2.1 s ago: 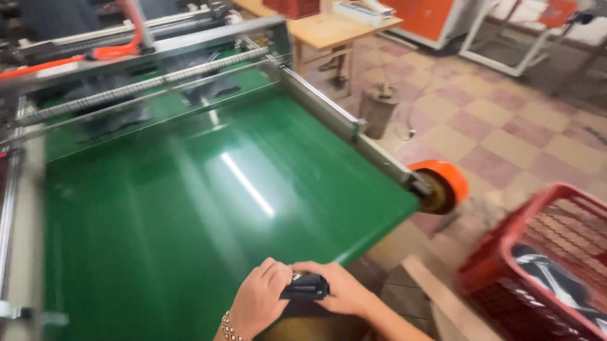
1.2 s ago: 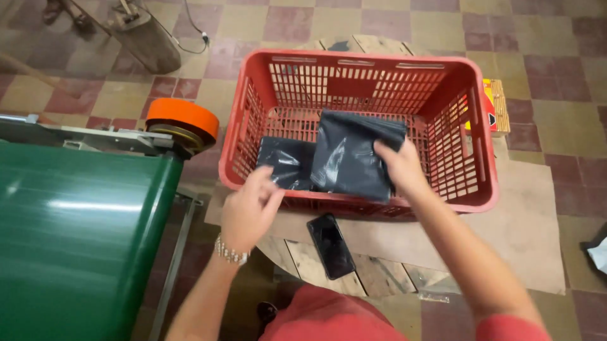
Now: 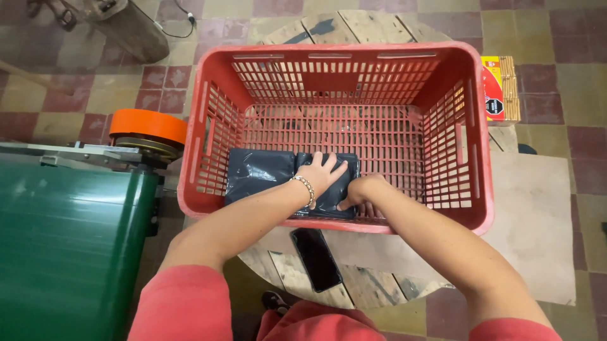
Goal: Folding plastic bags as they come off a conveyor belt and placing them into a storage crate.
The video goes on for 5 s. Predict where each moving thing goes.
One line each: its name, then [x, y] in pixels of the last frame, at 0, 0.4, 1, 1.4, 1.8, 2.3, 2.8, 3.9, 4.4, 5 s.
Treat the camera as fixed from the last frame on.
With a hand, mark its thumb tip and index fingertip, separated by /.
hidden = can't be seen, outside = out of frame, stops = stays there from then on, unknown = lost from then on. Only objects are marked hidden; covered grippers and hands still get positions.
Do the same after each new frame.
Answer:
black plastic bag: outside outside outside outside outside outside outside outside outside [8, 297]
left hand: [305, 207]/[345, 164] [313, 208]/[340, 161] outside outside outside outside outside outside outside outside
right hand: [337, 207]/[362, 214] [336, 210]/[362, 208] [322, 173]/[333, 175] [145, 336]/outside outside outside [63, 314]/[66, 298] [45, 263]/[35, 252] outside [1, 243]/outside

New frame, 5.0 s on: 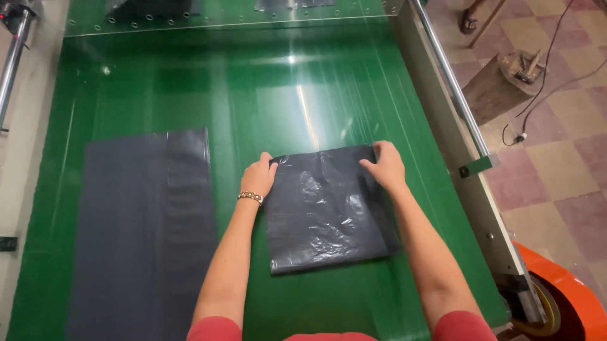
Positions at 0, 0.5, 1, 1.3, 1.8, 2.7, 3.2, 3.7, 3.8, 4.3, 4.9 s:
black plastic bag: [327, 208] [333, 210] [332, 244] [333, 248] [337, 247] [357, 252] [368, 255] [364, 250] stops
black plastic bag: [144, 242] [144, 242] [144, 242] [144, 242] [144, 242] [144, 242] [144, 242] [144, 242] [144, 242] [148, 249] [153, 276]
left hand: [277, 165]/[271, 163] [297, 188]/[303, 188] [246, 210]/[277, 212] [263, 228]/[254, 216] [311, 259]/[300, 224] [332, 232]/[333, 238] [345, 240]/[329, 237] outside outside outside outside
right hand: [360, 163]/[372, 148] [352, 164]/[356, 155] [380, 249]/[376, 247] [380, 268]/[378, 258] [340, 238]/[358, 211] [365, 279]/[360, 271] [395, 283]/[395, 279] outside outside/[231, 338] outside outside

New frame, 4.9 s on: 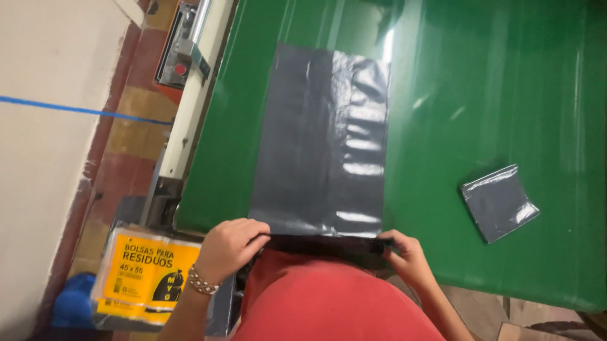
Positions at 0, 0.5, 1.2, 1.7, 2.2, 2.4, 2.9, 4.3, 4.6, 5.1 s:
black plastic bag: [499, 204] [499, 204] [499, 204] [499, 204] [499, 204] [499, 204] [499, 204] [500, 203] [490, 199] [596, 299]
black plastic bag: [324, 147] [321, 123] [324, 127] [320, 148] [320, 147] [329, 151] [339, 162] [477, 190] [460, 183] [518, 245]
left hand: [267, 233]/[267, 230] [287, 64]/[284, 62] [313, 89]/[314, 95] [258, 112]/[272, 118] [285, 174]/[285, 165] [295, 193]/[289, 189] [330, 143]/[319, 151] [493, 176]/[484, 172] [485, 178]/[481, 163] [606, 282]/outside
right hand: [382, 246]/[377, 240] [385, 87]/[389, 83] [364, 83]/[372, 72] [367, 170]/[366, 167] [365, 178]/[363, 167] [322, 199]/[314, 182] [355, 185]/[350, 181] [516, 219]/[553, 215] [505, 218]/[556, 213] outside

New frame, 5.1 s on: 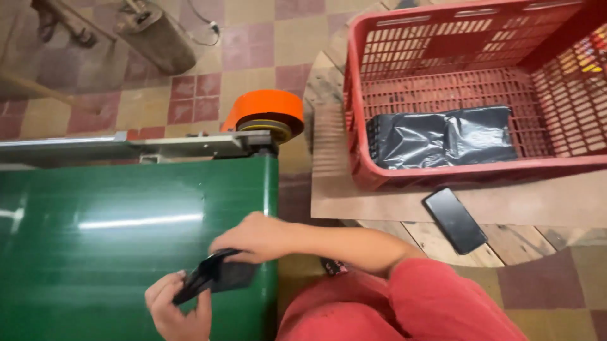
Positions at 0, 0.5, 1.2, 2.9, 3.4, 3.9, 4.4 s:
black plastic bag: [220, 276] [422, 121] [409, 139] hidden hidden hidden hidden
black plastic bag: [217, 273] [423, 117] [409, 136] hidden hidden hidden hidden
left hand: [199, 277]/[180, 282] [231, 265]/[221, 259] [248, 272]/[238, 263] outside outside outside outside
right hand: [229, 255]/[214, 249] [438, 116]/[457, 109] [423, 141]/[435, 143] unknown

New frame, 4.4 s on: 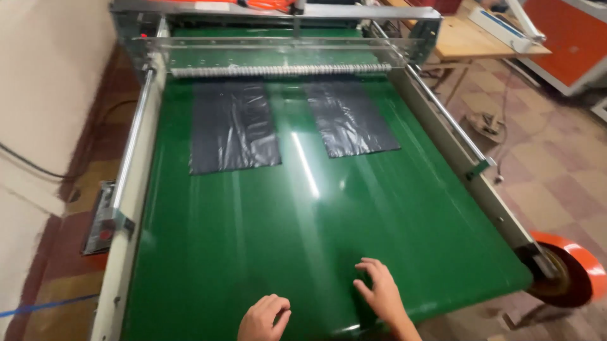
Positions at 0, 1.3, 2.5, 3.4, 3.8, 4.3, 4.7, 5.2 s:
black plastic bag: [349, 117] [392, 212] [369, 209] [367, 203] [377, 211] [383, 215] [376, 218] [386, 236]
left hand: [286, 311]/[285, 314] [397, 278]/[392, 274] [337, 176]/[328, 174] [372, 189]/[368, 187] [315, 192]/[344, 196] [381, 221]/[375, 202] [359, 249]/[349, 218] [386, 232]/[376, 249]
right hand: [356, 283]/[357, 268] [444, 250]/[451, 253] [414, 192]/[407, 187] [380, 175]/[383, 170] [415, 213]/[412, 207] [384, 216]/[380, 197] [395, 214]/[403, 193] [388, 266]/[383, 266]

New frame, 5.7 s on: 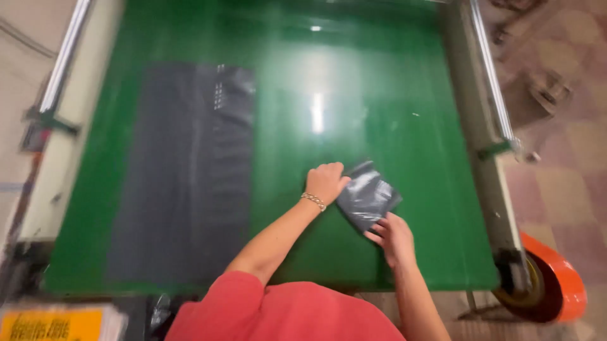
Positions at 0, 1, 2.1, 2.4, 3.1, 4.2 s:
black plastic bag: [188, 172] [201, 161] [244, 172] [239, 173] [236, 167] [228, 188]
left hand: [347, 179]/[336, 177] [233, 260]/[224, 248] [182, 117]/[178, 114] [177, 117]/[165, 108] [152, 208]/[146, 200] [136, 145]/[167, 153]
right hand: [386, 215]/[385, 216] [231, 249]/[215, 237] [275, 132]/[281, 128] [267, 128]/[277, 107] [269, 214]/[282, 199] [250, 198]/[243, 192]

